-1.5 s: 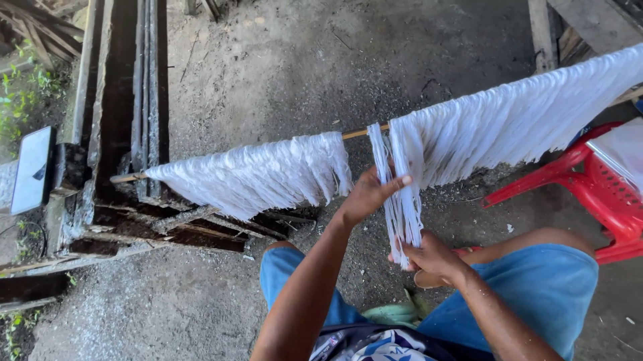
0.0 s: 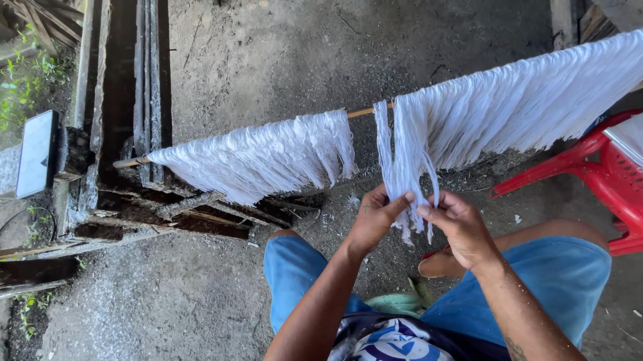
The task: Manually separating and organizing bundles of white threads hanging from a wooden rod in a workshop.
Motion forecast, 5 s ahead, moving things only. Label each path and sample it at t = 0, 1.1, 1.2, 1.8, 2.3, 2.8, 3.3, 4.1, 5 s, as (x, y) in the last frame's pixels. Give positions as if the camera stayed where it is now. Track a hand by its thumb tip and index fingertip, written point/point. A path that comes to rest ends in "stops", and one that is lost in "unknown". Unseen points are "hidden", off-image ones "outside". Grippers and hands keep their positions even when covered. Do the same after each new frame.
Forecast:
bundle of white threads: (405, 168) (396, 166) (396, 168) (395, 168) (392, 171) (391, 164) (392, 167) (394, 165) (396, 171)
left hand: (419, 195)/(413, 198) (404, 213)/(400, 214) (406, 215)/(400, 215) (381, 200)/(383, 191) (387, 213)/(389, 214) (377, 194)/(378, 198) (385, 207)/(382, 207) (378, 197)/(380, 199) (387, 204)/(388, 208)
right hand: (421, 209)/(424, 207) (421, 205)/(419, 208) (401, 202)/(400, 200) (430, 193)/(432, 191) (407, 201)/(396, 198) (397, 187)/(399, 188) (401, 194)/(396, 193) (391, 193)/(389, 197) (403, 205)/(403, 203)

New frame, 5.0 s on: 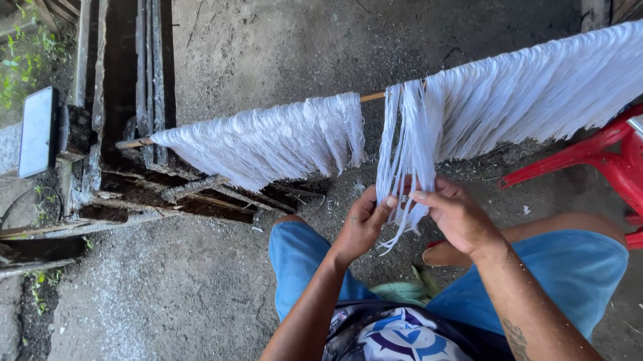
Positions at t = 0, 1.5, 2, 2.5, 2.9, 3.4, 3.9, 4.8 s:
bundle of white threads: (409, 158) (408, 154) (408, 156) (408, 154) (403, 154) (402, 150) (401, 146) (404, 151)
left hand: (399, 193)/(399, 197) (402, 181)/(399, 185) (408, 200)/(403, 208) (415, 200)/(408, 203) (404, 211)/(402, 215) (381, 187)/(387, 193) (362, 189)/(369, 184) (365, 197)/(375, 207)
right hand: (414, 194)/(414, 192) (411, 198)/(415, 195) (411, 209)/(410, 213) (417, 199)/(410, 193) (424, 177)/(425, 171) (405, 182)/(406, 183) (424, 168)/(415, 169) (419, 174)/(420, 180)

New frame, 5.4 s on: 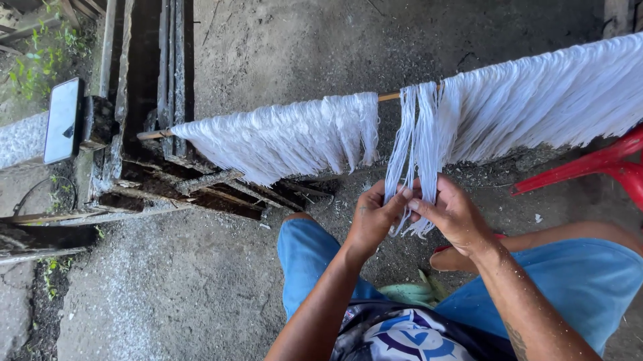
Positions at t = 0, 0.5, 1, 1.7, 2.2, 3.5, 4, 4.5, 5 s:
bundle of white threads: (416, 157) (414, 157) (415, 153) (419, 153) (411, 157) (406, 157) (411, 160) (411, 157) (429, 143)
left hand: (413, 190)/(410, 193) (391, 193)/(392, 196) (392, 198)/(395, 207) (367, 187)/(371, 185) (385, 198)/(384, 200) (397, 208)/(389, 209) (386, 212)/(381, 215) (384, 195)/(386, 194) (353, 192)/(358, 200)
right hand: (404, 201)/(407, 183) (416, 189)/(409, 186) (442, 163)/(438, 175) (414, 180)/(414, 178) (387, 191)/(386, 194) (388, 198)/(388, 203) (390, 191)/(390, 193) (390, 190)/(391, 193) (434, 164)/(439, 168)

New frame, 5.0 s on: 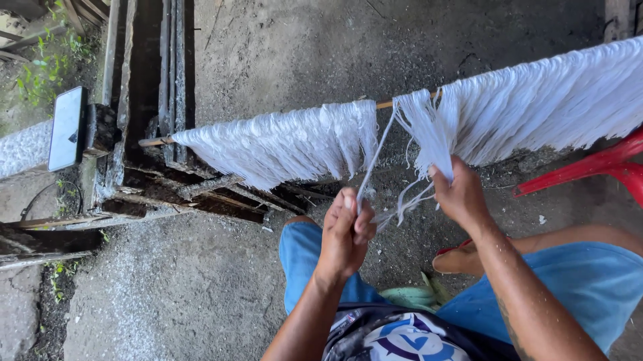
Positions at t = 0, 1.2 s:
bundle of white threads: (426, 148) (447, 148)
left hand: (350, 198)/(355, 206) (384, 187)/(389, 188)
right hand: (432, 168)/(437, 172) (456, 184)/(452, 182)

